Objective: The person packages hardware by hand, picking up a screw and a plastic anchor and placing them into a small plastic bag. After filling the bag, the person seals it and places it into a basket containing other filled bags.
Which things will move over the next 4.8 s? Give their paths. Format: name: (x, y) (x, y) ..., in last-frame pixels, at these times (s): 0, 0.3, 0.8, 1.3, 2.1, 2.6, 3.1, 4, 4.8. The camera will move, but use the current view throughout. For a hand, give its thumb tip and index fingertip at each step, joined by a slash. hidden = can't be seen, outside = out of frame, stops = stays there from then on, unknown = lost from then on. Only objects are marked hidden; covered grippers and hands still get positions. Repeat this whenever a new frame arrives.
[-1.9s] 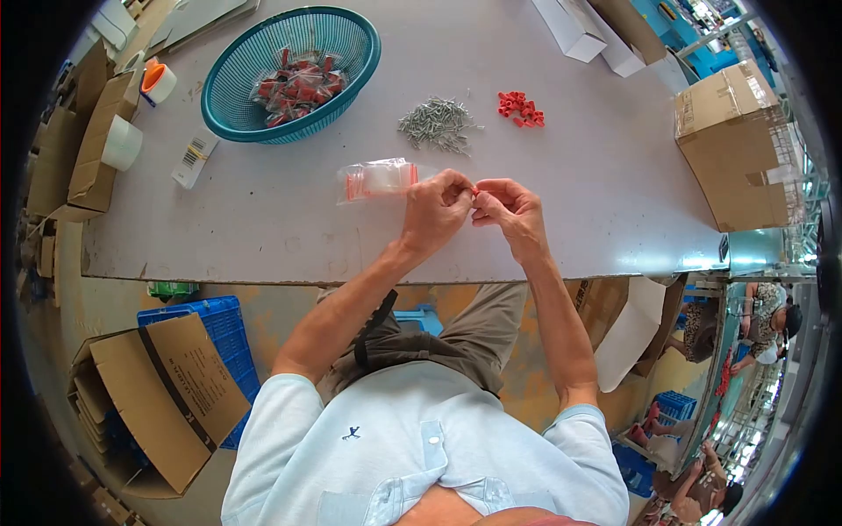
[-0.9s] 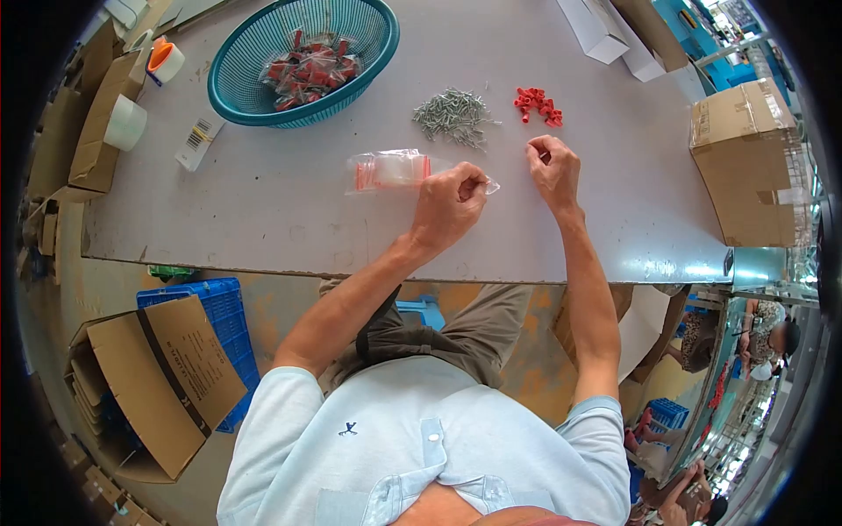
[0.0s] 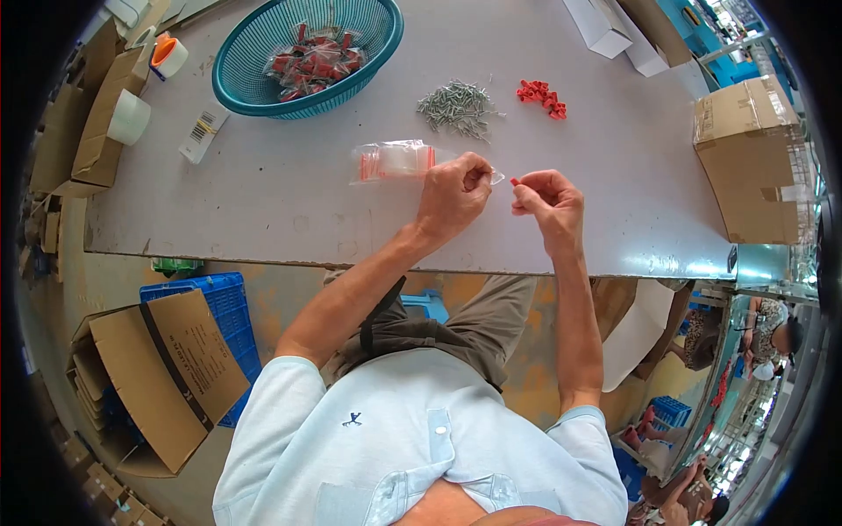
small clear zip bag: (495, 178) (494, 185) (496, 188) (510, 197) (506, 201) (501, 198) (459, 182) hidden hidden
small clear zip bag: hidden hidden hidden hidden hidden hidden hidden (425, 162) (454, 167)
left hand: (486, 176)/(486, 170) (491, 182)/(491, 177) (488, 182)/(489, 178) (501, 181)/(497, 178) (499, 197)/(502, 191) (499, 193)/(498, 190) (442, 181)/(439, 175) (409, 193)/(416, 161) (412, 192)/(418, 170)
right hand: (519, 186)/(521, 181) (500, 180)/(503, 169) (507, 189)/(507, 180) (519, 191)/(520, 191) (510, 198)/(508, 198) (509, 195)/(511, 192) (473, 165)/(469, 168) (443, 165)/(438, 160) (465, 165)/(464, 162)

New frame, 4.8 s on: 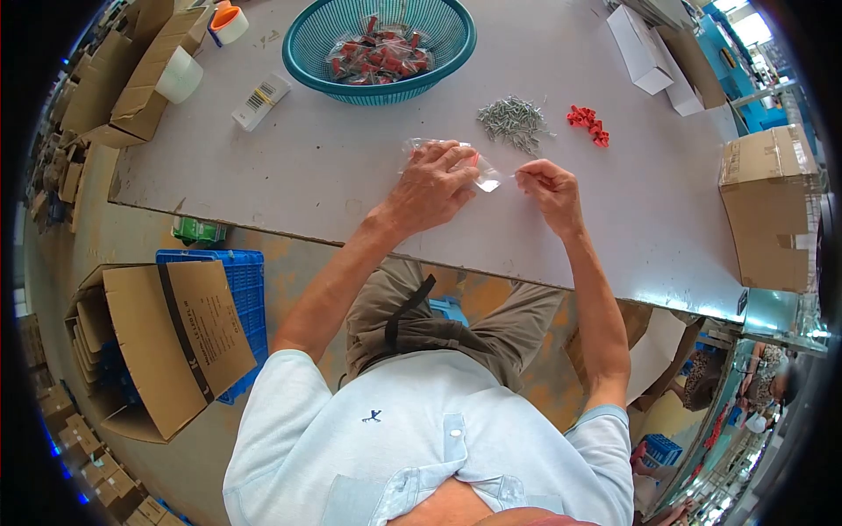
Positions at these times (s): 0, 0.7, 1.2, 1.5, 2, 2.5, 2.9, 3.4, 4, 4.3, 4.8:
small clear zip bag: (508, 176) (541, 196) (541, 199) (544, 212) (546, 217) (543, 217) (540, 223) (543, 226) (546, 224) (551, 216) (553, 217)
left hand: (467, 193)/(477, 174) (532, 197)/(532, 196) (541, 205)/(535, 204) (547, 210)/(540, 208) (545, 217)/(543, 212) (544, 217)/(537, 214) (534, 221)/(534, 216) (539, 227)/(537, 222) (544, 226)/(542, 220) (545, 221)/(545, 218) (548, 220)/(546, 216)
right hand: (518, 175)/(517, 173) (563, 201)/(559, 200) (555, 212)/(558, 208) (551, 205)/(548, 204) (555, 213)/(548, 212) (551, 211)/(545, 210) (546, 221)/(541, 218) (552, 221)/(544, 218) (552, 220)/(547, 219) stops

